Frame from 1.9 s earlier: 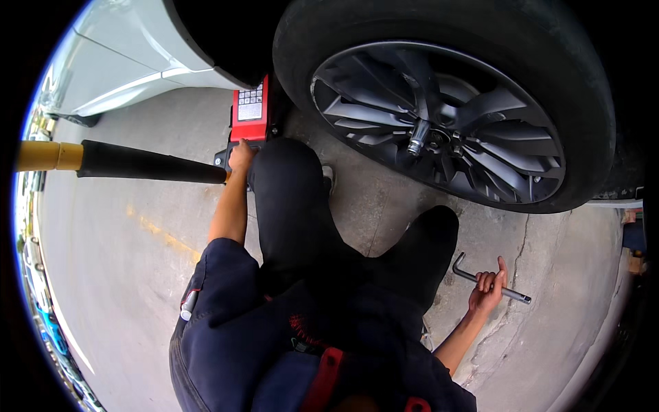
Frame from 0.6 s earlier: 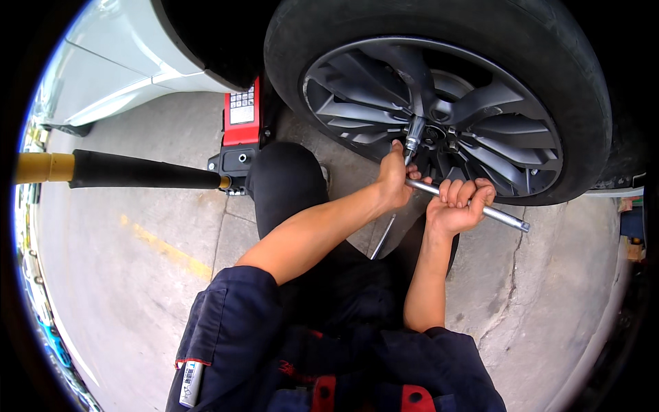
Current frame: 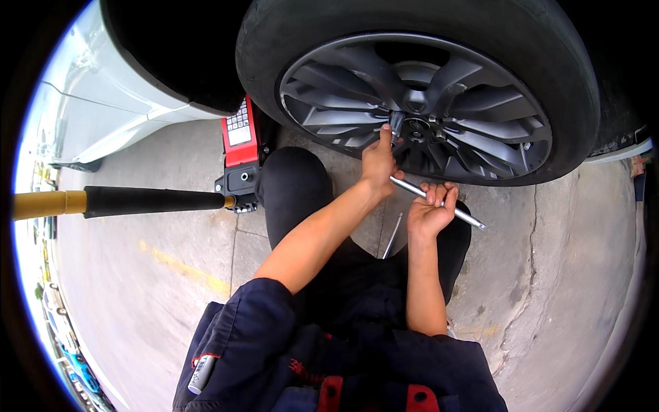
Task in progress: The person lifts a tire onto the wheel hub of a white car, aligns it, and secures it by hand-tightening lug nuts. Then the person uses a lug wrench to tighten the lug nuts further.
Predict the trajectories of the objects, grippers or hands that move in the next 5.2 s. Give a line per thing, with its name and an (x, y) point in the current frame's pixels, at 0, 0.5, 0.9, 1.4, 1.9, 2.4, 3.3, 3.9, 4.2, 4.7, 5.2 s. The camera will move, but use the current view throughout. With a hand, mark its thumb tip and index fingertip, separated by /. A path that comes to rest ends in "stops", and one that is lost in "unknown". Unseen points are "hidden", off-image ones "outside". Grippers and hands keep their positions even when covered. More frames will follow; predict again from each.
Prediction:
chrome L-shaped lug wrench: (430, 198) (435, 195) (425, 179) (337, 155) (423, 184) (329, 152) (326, 139) (360, 171) (426, 145) (343, 158) (391, 170)
left hand: (386, 124)/(401, 143) (383, 127)/(402, 142) (380, 129)/(399, 140) (220, 141)/(217, 134) (300, 107)/(308, 104) (206, 130)/(208, 123) (208, 120)/(212, 114) (249, 101)/(254, 96) (184, 131)/(189, 131) (213, 111)/(217, 106) (230, 108)/(235, 103)
right hand: (459, 188)/(450, 188) (424, 210)/(422, 200) (451, 192)/(456, 185) (297, 134)/(289, 127) (421, 197)/(435, 169) (310, 161)/(302, 132) (287, 166)/(306, 104) (321, 185)/(335, 159) (359, 155)/(392, 98) (309, 177)/(320, 134) (407, 193)/(427, 165)

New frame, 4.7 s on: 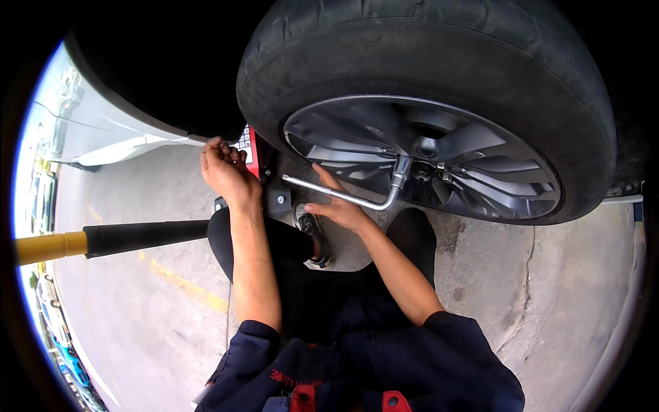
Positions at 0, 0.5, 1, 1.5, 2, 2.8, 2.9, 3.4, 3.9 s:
chrome L-shaped lug wrench: (345, 196) (393, 207) (381, 209) (368, 205) (341, 190) (434, 224) (426, 219) (333, 192) (382, 198)
chrome lug nut socket: (403, 169) (403, 171) (401, 169) (402, 167) (397, 168) (384, 164) (387, 165) (378, 159) (384, 162)
left hand: (212, 147)/(216, 141) (230, 145)/(235, 140) (248, 146)/(254, 141) (340, 191)/(339, 199) (344, 176)/(337, 167) (395, 212)/(399, 205) (386, 210)/(394, 200) (333, 240)/(340, 225) (381, 182)/(393, 182)
right hand: (310, 215)/(322, 168) (407, 232)/(430, 203) (328, 227)/(326, 208) (409, 167)/(390, 171) (408, 174)/(389, 170) (451, 244)/(465, 232) (442, 237)/(452, 231) (285, 184)/(281, 163) (394, 221)/(422, 198)

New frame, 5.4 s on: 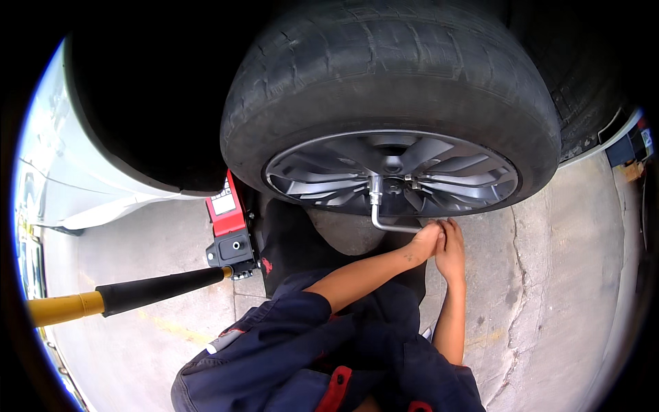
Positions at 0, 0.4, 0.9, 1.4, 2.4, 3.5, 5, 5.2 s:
chrome L-shaped lug wrench: (402, 229) (404, 231) (351, 231) (349, 238) (412, 233) (400, 230) (396, 225) (397, 225)
left hand: (442, 240)/(444, 229) (365, 256)/(366, 254) (264, 238)/(266, 232) (382, 189)/(386, 200) (393, 187)/(386, 194) (393, 182)/(388, 191) (376, 174)/(384, 190) (378, 173)/(385, 189)
right hand: (449, 232)/(449, 219) (414, 229)/(425, 230) (310, 223)/(302, 231) (326, 233)/(323, 234) (432, 233)/(437, 233) (410, 223)/(413, 224) (414, 188)/(408, 197) (398, 215)/(399, 220)

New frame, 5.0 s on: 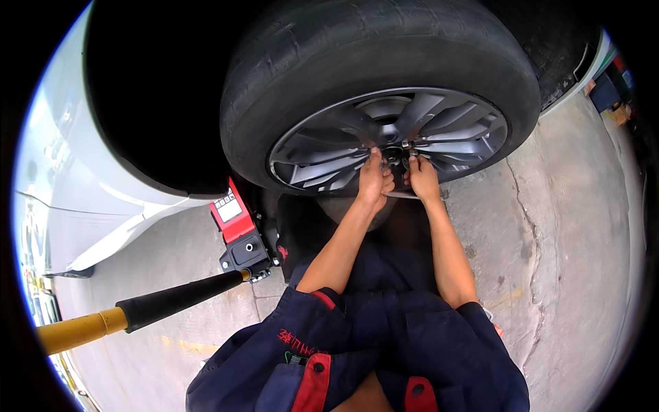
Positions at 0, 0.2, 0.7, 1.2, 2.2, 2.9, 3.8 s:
chrome L-shaped lug wrench: (402, 195) (403, 194) (397, 195) (401, 194) (431, 219) (427, 242) hidden
chrome lug nut socket: (375, 156) (376, 155) (375, 155) (377, 155) (427, 201) (423, 203) (389, 195)
left hand: (373, 148)/(384, 162) (375, 147)/(385, 161) (375, 149)/(385, 163) (377, 150)/(385, 165) (423, 185)/(430, 197) (419, 200)/(430, 211) (389, 191)/(396, 194)
right hand: (412, 156)/(408, 167) (402, 184)/(404, 190) (402, 184)/(405, 191) (404, 182)/(409, 192) (428, 212)/(426, 212) (423, 218)/(417, 230) (414, 216)/(420, 205)

